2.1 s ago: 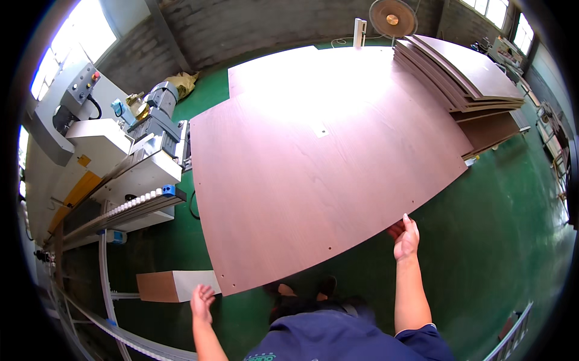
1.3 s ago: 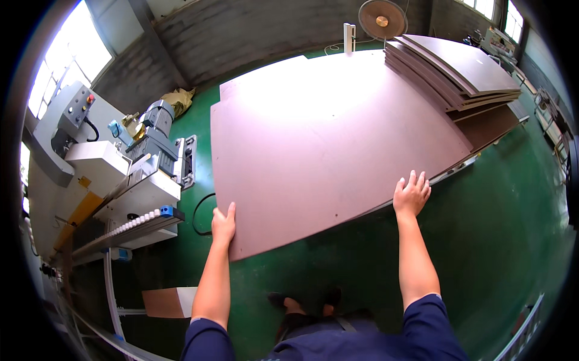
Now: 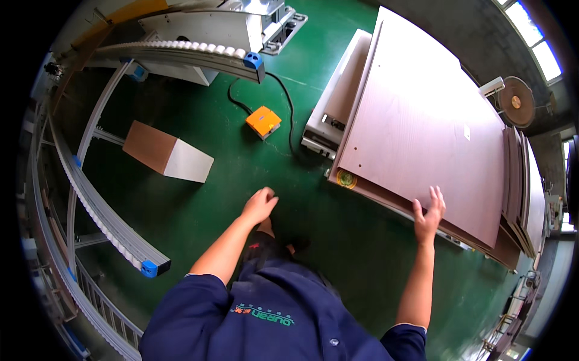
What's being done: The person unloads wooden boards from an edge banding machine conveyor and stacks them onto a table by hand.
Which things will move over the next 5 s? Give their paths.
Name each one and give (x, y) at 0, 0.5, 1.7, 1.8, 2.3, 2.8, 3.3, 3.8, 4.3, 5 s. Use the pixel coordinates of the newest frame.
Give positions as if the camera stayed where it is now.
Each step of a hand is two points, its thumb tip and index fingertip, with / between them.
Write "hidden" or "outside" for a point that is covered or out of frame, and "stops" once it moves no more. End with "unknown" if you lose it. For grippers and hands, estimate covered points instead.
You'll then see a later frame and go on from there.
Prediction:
L-shaped brown wooden board: (72, 77) (72, 77) (72, 77) (72, 77) (72, 77) (72, 77) (72, 77) (72, 77) (126, 60) (198, 62)
left hand: (277, 201)/(272, 196) (243, 221)/(241, 224) (235, 203)/(235, 204) (239, 214)/(238, 216) (279, 216)/(277, 217) (272, 216)/(268, 220) (191, 156)/(200, 158) (163, 103)/(170, 108) (83, 193)/(89, 198) (105, 194)/(114, 199)
right hand: (417, 202)/(434, 190) (396, 196)/(394, 183) (482, 236)/(486, 243) (486, 237)/(488, 242) (488, 233)/(489, 237) (465, 202)/(473, 202) (396, 175)/(406, 161) (319, 156)/(323, 141) (261, 132)/(259, 129) (263, 142)/(265, 136)

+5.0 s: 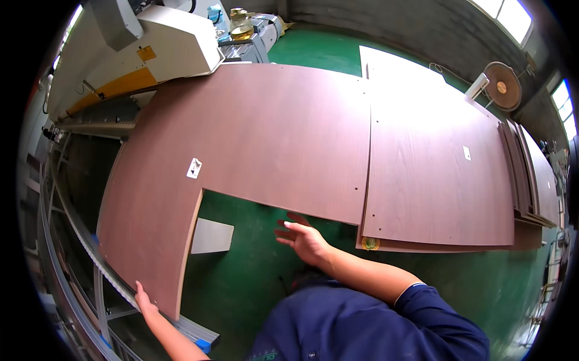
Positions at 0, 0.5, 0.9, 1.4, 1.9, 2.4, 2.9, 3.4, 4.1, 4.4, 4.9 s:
L-shaped brown wooden board: (204, 149) (241, 155) (271, 165) (339, 167) (408, 195) (442, 186) (453, 185) (448, 157) (434, 153) (438, 141) (440, 135)
left hand: (136, 279)/(145, 282) (165, 302)/(174, 305) (200, 323)/(206, 316) (212, 335)/(216, 321) (257, 340)/(259, 324) (306, 306)/(301, 293) (316, 302)/(317, 289) (360, 275)/(343, 272) (356, 231)/(344, 231) (370, 215)/(360, 211) (360, 225)/(348, 217)
right hand: (288, 224)/(286, 213) (257, 264)/(253, 256) (265, 288)/(261, 283) (334, 287)/(329, 283) (387, 294)/(381, 288) (419, 277)/(415, 273) (403, 332)/(398, 325) (435, 290)/(435, 287) (457, 246)/(462, 240) (461, 236)/(465, 228) (457, 241)/(462, 232)

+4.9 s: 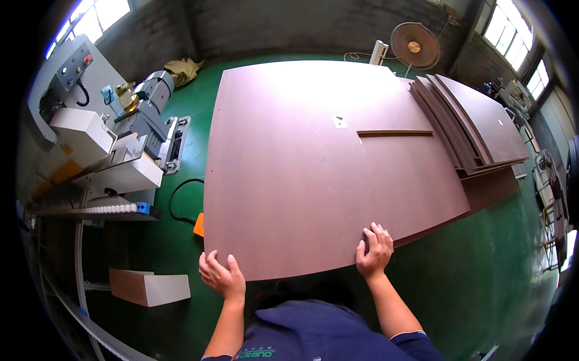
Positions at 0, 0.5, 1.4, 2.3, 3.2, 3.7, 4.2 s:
left hand: (228, 259)/(214, 255) (213, 254)/(200, 252) unknown
right hand: (363, 243)/(367, 231) (368, 227)/(372, 215) (417, 180)/(423, 170) (419, 174)/(424, 164) stops

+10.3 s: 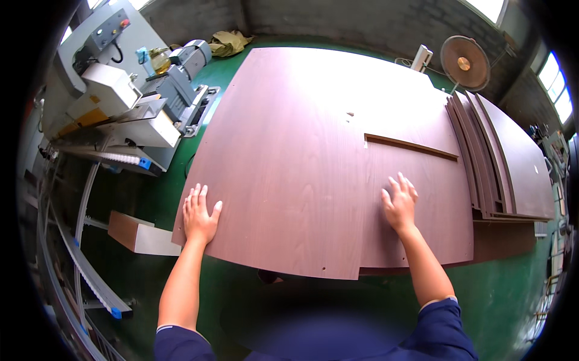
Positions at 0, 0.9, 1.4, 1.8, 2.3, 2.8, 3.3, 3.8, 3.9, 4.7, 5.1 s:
right hand: (385, 193)/(393, 180) (415, 223)/(422, 215) (410, 222)/(418, 213) (407, 225)/(416, 216) stops

